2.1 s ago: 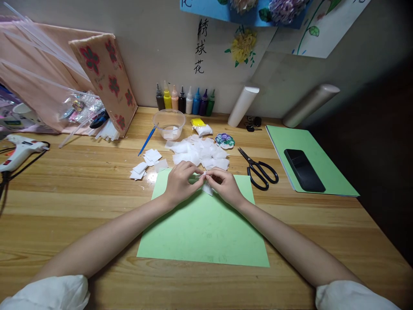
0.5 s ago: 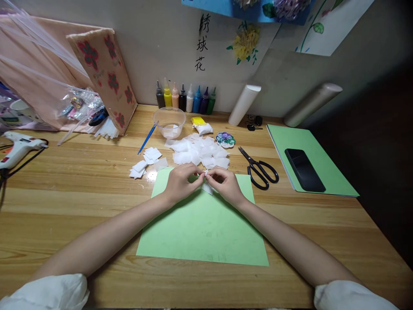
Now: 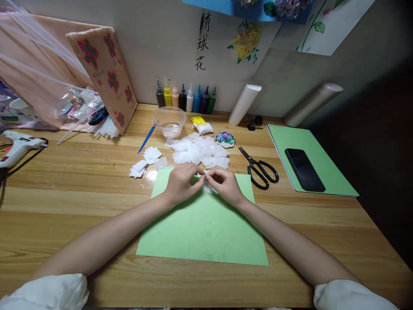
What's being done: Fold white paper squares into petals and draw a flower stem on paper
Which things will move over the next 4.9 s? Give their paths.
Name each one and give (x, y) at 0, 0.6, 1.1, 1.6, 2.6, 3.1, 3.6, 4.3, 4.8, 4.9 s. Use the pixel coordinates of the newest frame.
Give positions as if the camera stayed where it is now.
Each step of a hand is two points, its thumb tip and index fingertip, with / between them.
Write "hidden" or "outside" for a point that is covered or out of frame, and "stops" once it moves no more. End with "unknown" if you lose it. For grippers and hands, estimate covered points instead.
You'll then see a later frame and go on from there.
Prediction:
white paper square: (208, 188) (208, 188) (208, 188) (208, 186) (203, 171) stops
left hand: (203, 177)/(204, 177) (203, 177)/(203, 177) (188, 160)/(187, 162) (187, 157)/(187, 152) (204, 171)/(200, 175) (200, 171)/(199, 167) (203, 174)/(201, 173) (202, 174)/(199, 176) (204, 176)/(204, 173) (204, 175)/(204, 175)
right hand: (206, 177)/(206, 182) (205, 177)/(204, 181) (209, 173)/(212, 179) (212, 188)/(212, 184) (208, 173)/(209, 178) stops

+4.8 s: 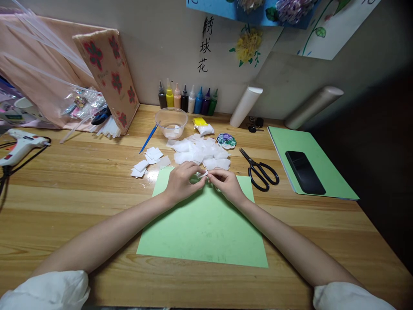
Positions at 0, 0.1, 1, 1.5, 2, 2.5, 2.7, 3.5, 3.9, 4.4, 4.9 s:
white paper square: (205, 174) (205, 175) (205, 173) (206, 173) (206, 173) (207, 173) (207, 174) (206, 172) (205, 172) (209, 170) (210, 167)
left hand: (205, 176)/(205, 174) (205, 176)/(205, 176) (206, 175)/(204, 173) (205, 176)/(203, 174) (204, 175)/(204, 174) (205, 176)/(205, 174) (205, 177)/(205, 175) (189, 159)/(189, 153) (205, 174)/(206, 173) (188, 155)/(189, 153) (172, 163)/(171, 163)
right hand: (207, 175)/(204, 177) (207, 175)/(202, 177) (208, 173)/(206, 177) (208, 173)/(206, 177) (207, 175)/(205, 176) (207, 174)/(206, 177) (207, 175)/(206, 177) (208, 174)/(207, 178) (208, 174)/(203, 176) (212, 169)/(208, 173) (211, 173)/(207, 168)

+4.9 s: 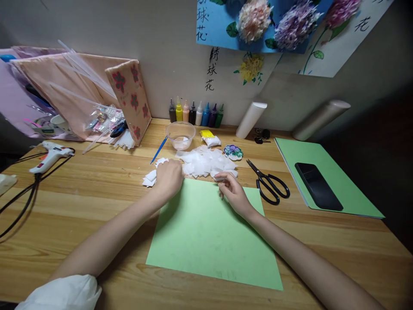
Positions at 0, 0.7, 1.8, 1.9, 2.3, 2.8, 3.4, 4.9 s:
light green paper sheet: (213, 230) (213, 230) (216, 223) (215, 223) (214, 222) (216, 227) stops
layered white paper square: (161, 163) (165, 164) (214, 185) (212, 184) (207, 181) (210, 181) (215, 186) (215, 183)
left hand: (181, 172)/(180, 173) (164, 164)/(165, 159) (212, 180)/(212, 183) (210, 180)/(211, 181) (206, 178)/(206, 180) (206, 176)/(207, 181) (211, 183)/(215, 184) (213, 186)/(213, 185)
right hand: (219, 183)/(215, 179) (215, 186)/(208, 181) (211, 223)/(205, 230) (211, 208)/(209, 218) (221, 178)/(217, 184) (219, 180)/(216, 179) (218, 183)/(218, 186) (216, 184)/(214, 188)

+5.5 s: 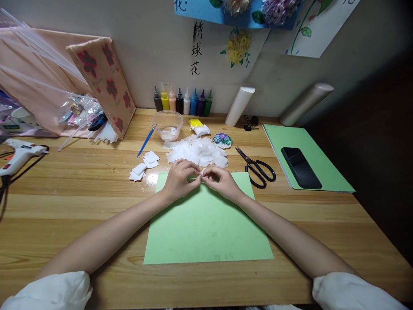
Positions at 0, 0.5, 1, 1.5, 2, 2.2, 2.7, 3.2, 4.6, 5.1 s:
layered white paper square: (203, 173) (203, 174) (193, 161) (202, 170) (208, 171) (207, 170) (205, 173) stops
left hand: (201, 176)/(201, 177) (203, 178)/(203, 174) (188, 159)/(186, 164) (197, 170)/(198, 169) (202, 178)/(205, 174) (201, 176)/(205, 173) (202, 177)/(202, 178) (201, 178)/(201, 178) (188, 160)/(188, 156) (202, 178)/(204, 176)
right hand: (203, 179)/(203, 178) (204, 176)/(204, 177) (211, 167)/(214, 168) (204, 179)/(202, 181) (207, 173)/(213, 189) (208, 172)/(213, 189) (206, 177)/(213, 194) (204, 180)/(211, 191) (205, 177)/(200, 185) (204, 178)/(211, 192)

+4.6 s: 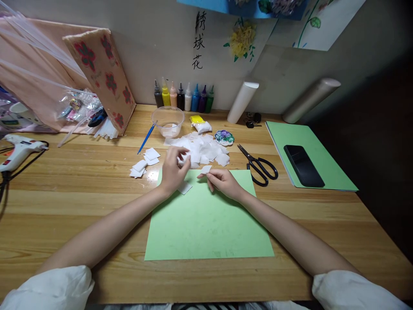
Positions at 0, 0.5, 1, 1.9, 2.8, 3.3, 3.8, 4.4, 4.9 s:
white paper square: (185, 188) (185, 188) (185, 188) (185, 188) (195, 169) (202, 169) stops
left hand: (189, 157)/(189, 153) (203, 175)/(205, 173) (203, 173)/(203, 174) (184, 152)/(184, 155) (191, 159)/(197, 160) (200, 168)/(202, 165) (199, 169)/(204, 164) (198, 167)/(199, 162) (201, 171)/(199, 173)
right hand: (206, 174)/(201, 182) (206, 175)/(212, 190) (206, 175)/(212, 190) (214, 163)/(208, 169) (207, 172)/(196, 172) (206, 170)/(205, 169) (205, 172)/(209, 162) (206, 170)/(204, 174) (206, 171)/(201, 175)

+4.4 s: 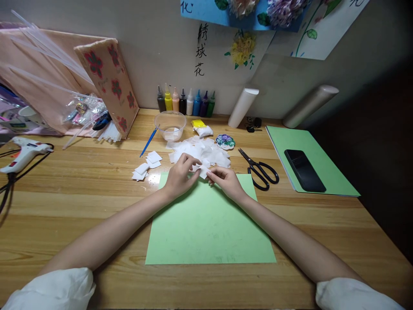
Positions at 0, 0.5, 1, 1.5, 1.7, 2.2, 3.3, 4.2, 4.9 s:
left hand: (200, 170)/(201, 165) (203, 175)/(200, 177) (202, 175)/(200, 178) (205, 178)/(204, 177) (204, 177)/(204, 176) (197, 171)/(197, 171) (204, 175)/(206, 173) (205, 177)/(204, 177) (203, 177)/(202, 178)

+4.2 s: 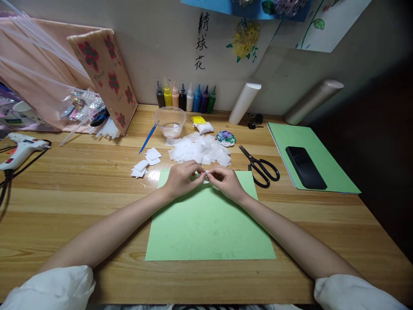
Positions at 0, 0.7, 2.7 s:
left hand: (205, 174)/(204, 174) (203, 174)/(202, 175) (185, 209)/(189, 199)
right hand: (207, 175)/(205, 179) (206, 176)/(204, 179) (216, 161)/(217, 167)

